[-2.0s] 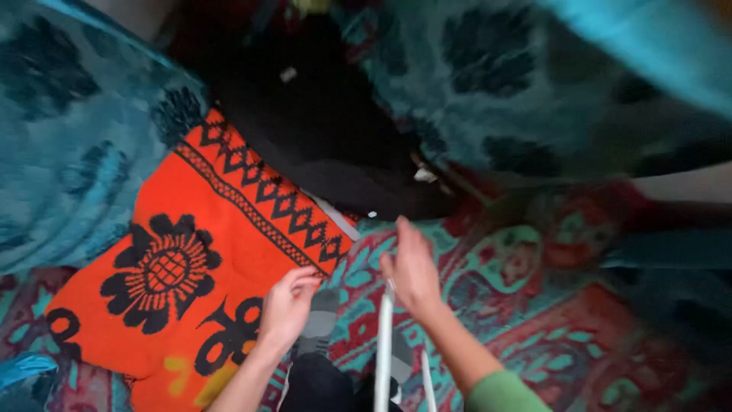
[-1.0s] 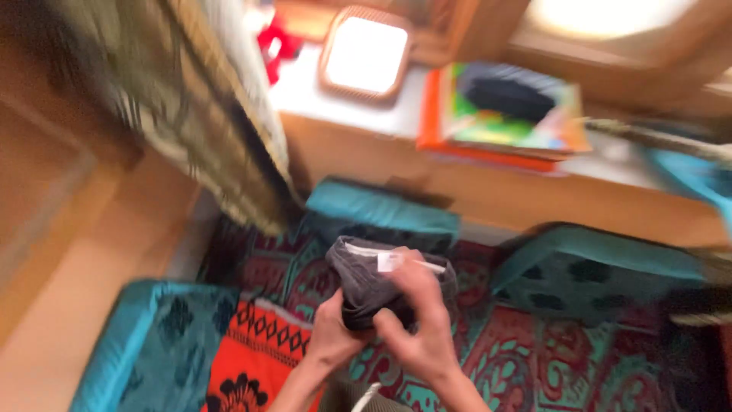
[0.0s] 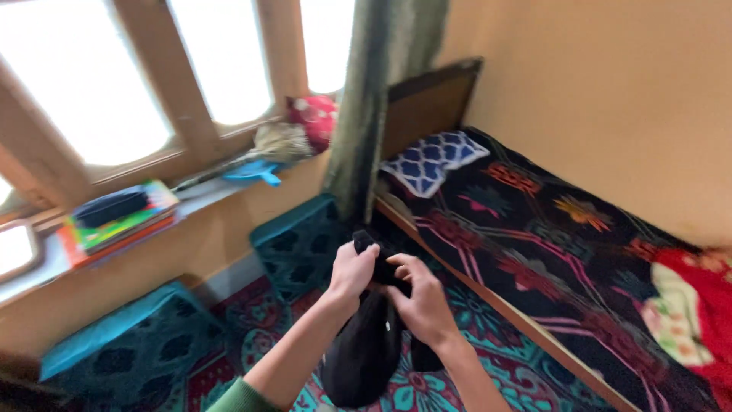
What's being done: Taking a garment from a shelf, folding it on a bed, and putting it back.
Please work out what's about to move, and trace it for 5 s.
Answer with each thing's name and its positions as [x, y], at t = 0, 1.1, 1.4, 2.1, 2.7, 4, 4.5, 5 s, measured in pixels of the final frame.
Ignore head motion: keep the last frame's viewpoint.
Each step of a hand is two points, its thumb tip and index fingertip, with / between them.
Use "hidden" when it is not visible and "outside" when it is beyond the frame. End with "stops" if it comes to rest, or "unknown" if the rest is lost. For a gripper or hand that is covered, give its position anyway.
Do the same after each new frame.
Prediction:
black long-sleeved sweater: [364, 338] [634, 157] [582, 146] [585, 156] [561, 80] [562, 22] [511, 148] [486, 209]
left hand: [374, 251]/[372, 260] [712, 90]/[690, 87] [631, 48]/[580, 50] [540, 141]/[543, 128] [508, 39]/[519, 20] outside [504, 176]/[504, 164] [499, 260]/[494, 254]
right hand: [383, 287]/[388, 260] [609, 235]/[639, 233] [626, 199]/[620, 199] [615, 97]/[616, 97] [645, 70]/[656, 65] [630, 16]/outside [573, 150]/[563, 135] [562, 220]/[549, 211]

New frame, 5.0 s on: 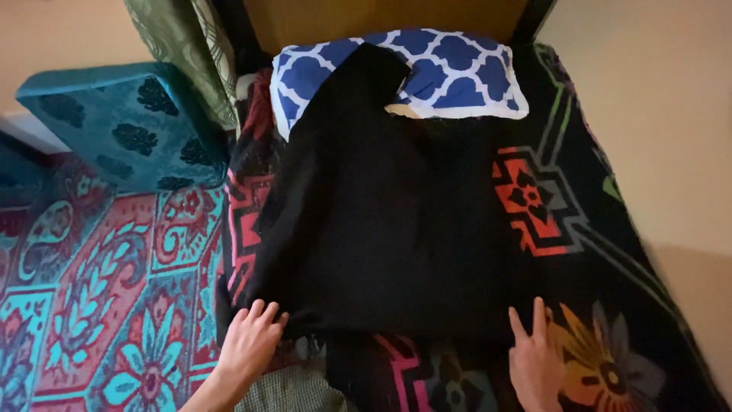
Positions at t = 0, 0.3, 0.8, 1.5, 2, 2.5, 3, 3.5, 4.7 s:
black long-sleeved sweater: [377, 223] [378, 219] [365, 218] [368, 229] [367, 227] [366, 201] [377, 174] [387, 173] [375, 173]
left hand: [277, 333]/[286, 314] [285, 292]/[286, 305] [241, 231]/[227, 238] [279, 277]/[256, 254] [300, 328]/[276, 273] [281, 236]/[279, 213] [330, 163]/[330, 141] [332, 164]/[334, 140] [323, 170]/[329, 144]
right hand: [516, 350]/[510, 310] [454, 314]/[451, 282] [385, 280]/[394, 255] [387, 283]/[394, 256] [347, 350]/[334, 327] [389, 235]/[400, 205] [393, 215]/[397, 199] [493, 147]/[498, 139] [427, 160]/[437, 140]

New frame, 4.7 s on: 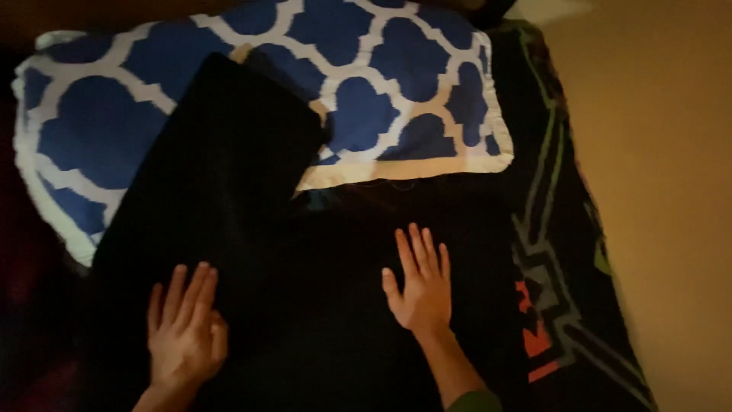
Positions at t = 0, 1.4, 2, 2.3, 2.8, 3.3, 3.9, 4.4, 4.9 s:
black long-sleeved sweater: [309, 315] [330, 334] [319, 397] [333, 397] outside [352, 404] [356, 396] [340, 332] [333, 316]
left hand: [212, 317]/[212, 271] [297, 347]/[269, 310] outside outside outside outside outside [235, 388]/[214, 356] [214, 329]/[188, 285]
right hand: [388, 268]/[399, 232] [429, 296]/[445, 260] outside outside outside outside outside/[327, 401] [369, 337]/[387, 294] [370, 327]/[384, 282]

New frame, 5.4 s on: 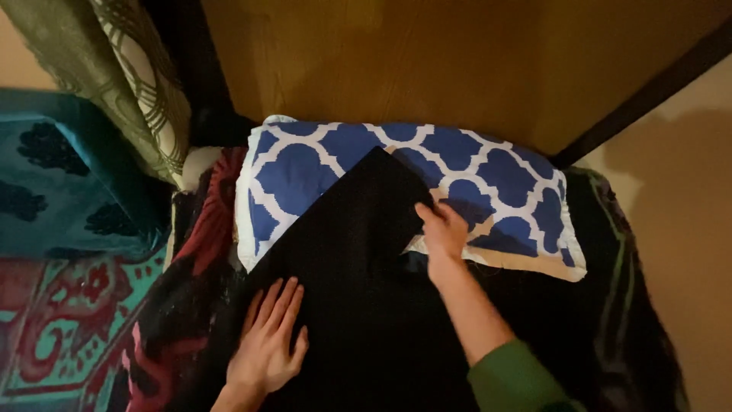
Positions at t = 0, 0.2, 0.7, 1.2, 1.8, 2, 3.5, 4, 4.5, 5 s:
black long-sleeved sweater: [389, 349] [411, 354] [369, 374] [390, 364] [387, 381] [387, 381] [387, 381] [387, 381] [404, 394] outside
left hand: [306, 330]/[302, 286] [305, 358]/[293, 305] [295, 353]/[278, 321] [306, 329]/[301, 285] [300, 318]/[283, 277] [269, 298]/[227, 276] outside outside outside outside
right hand: [419, 205]/[422, 208] [301, 383]/[298, 364] [306, 275]/[321, 274] [421, 128]/[460, 75] [355, 339]/[368, 295] [360, 336]/[375, 291] outside outside outside outside

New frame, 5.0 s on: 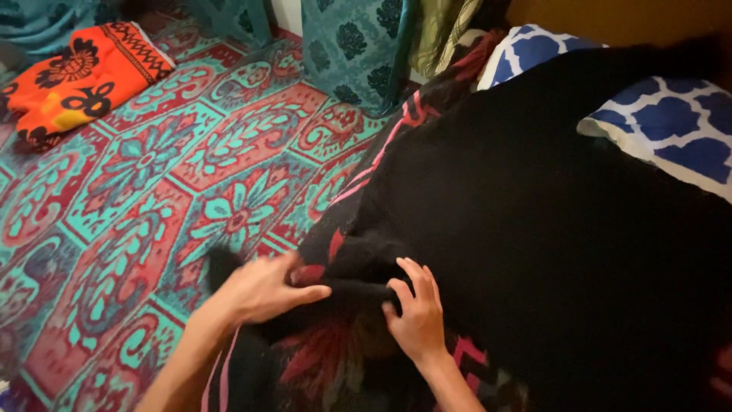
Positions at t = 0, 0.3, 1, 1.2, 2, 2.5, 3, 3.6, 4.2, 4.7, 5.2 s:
black long-sleeved sweater: [538, 246] [537, 249] [528, 253] [534, 253] [532, 247] [534, 256] [520, 227] stops
left hand: [329, 292]/[290, 283] [321, 273]/[305, 302] [337, 259]/[329, 263] [344, 266]/[331, 265] [378, 275]/[392, 250] [374, 232]/[373, 202] [486, 210]/[487, 197] [529, 180]/[539, 166] [471, 116]/[466, 91] stops
right hand: [392, 301]/[390, 286] [399, 323]/[379, 306] [424, 354]/[404, 352] [426, 318]/[417, 322] [449, 288]/[450, 294] [454, 294]/[478, 266] [510, 229]/[513, 216] [573, 202]/[596, 190] [514, 154]/[504, 135] [511, 158]/[502, 143] [524, 125]/[530, 104]

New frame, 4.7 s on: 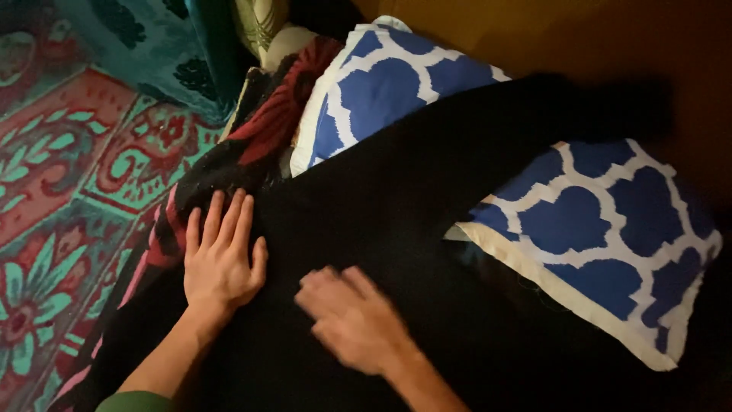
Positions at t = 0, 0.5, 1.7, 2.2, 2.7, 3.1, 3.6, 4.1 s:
black long-sleeved sweater: [377, 343] [377, 343] [377, 343] [377, 343] [377, 343] outside outside outside
left hand: [262, 241]/[249, 195] [260, 238]/[247, 195] [231, 356]/[212, 306] [229, 357]/[213, 309] outside/[209, 403] outside outside outside
right hand: [325, 324]/[313, 291] [350, 253]/[356, 217] [313, 276]/[310, 231] [317, 277]/[312, 233] outside outside outside outside

